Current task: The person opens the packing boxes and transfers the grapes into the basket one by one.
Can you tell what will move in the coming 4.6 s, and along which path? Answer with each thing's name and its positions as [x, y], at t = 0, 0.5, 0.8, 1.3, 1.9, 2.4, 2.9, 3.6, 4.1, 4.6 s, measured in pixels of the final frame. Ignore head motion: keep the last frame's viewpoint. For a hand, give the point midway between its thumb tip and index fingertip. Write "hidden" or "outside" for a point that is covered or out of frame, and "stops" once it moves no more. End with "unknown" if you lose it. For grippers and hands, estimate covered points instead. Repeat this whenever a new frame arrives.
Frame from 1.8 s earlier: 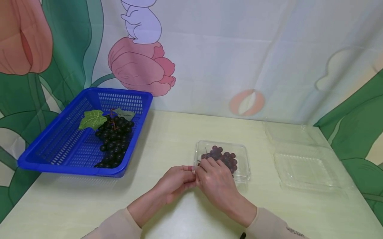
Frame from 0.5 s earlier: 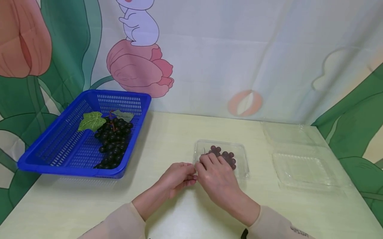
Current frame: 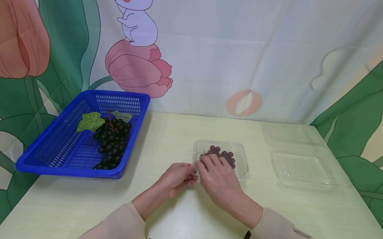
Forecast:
right hand: [198, 162] [205, 162] [207, 162] [211, 163] [216, 162] [220, 162] stops

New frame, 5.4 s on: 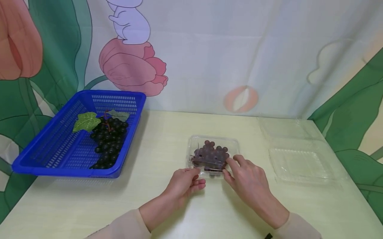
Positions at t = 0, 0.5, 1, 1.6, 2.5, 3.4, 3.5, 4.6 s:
left hand: [195, 165] [205, 169] [214, 169] [219, 168] stops
right hand: [218, 160] [218, 161] [219, 162] [220, 163] [224, 164] [225, 164] [225, 165] [229, 156]

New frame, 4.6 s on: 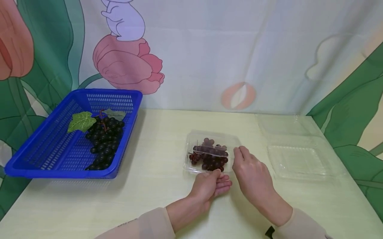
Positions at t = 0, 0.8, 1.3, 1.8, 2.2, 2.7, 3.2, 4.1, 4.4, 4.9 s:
clear plastic clamshell box: [211, 153] [212, 153] [212, 152] [211, 150] [211, 148] [209, 147] [210, 145] [209, 144] stops
right hand: [227, 154] [230, 141] [230, 135] [231, 128] [230, 123] [228, 120] [228, 118] [225, 122] stops

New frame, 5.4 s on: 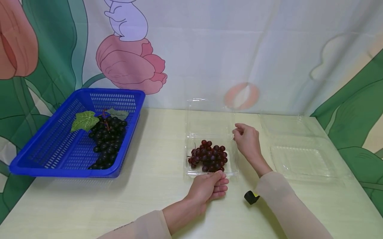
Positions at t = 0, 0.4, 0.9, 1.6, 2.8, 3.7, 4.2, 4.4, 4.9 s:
right hand: [226, 126] [225, 129] [224, 131] [224, 131] [227, 132] [229, 138] [229, 144] stops

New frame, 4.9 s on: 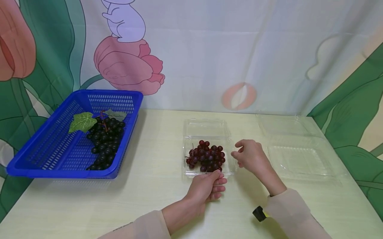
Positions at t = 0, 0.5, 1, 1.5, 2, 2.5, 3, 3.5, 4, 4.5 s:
left hand: [215, 167] [215, 168] [216, 169] [212, 166] [207, 161] [202, 160] [196, 155] [191, 151] [187, 145] [183, 142]

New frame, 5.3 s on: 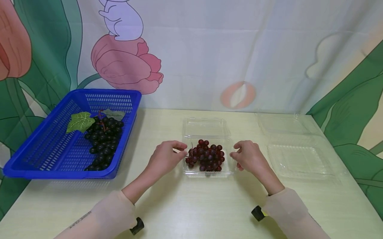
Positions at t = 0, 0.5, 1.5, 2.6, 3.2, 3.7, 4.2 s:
left hand: [183, 147] [184, 149] [186, 153] [181, 154] [181, 153] [188, 149] [194, 143]

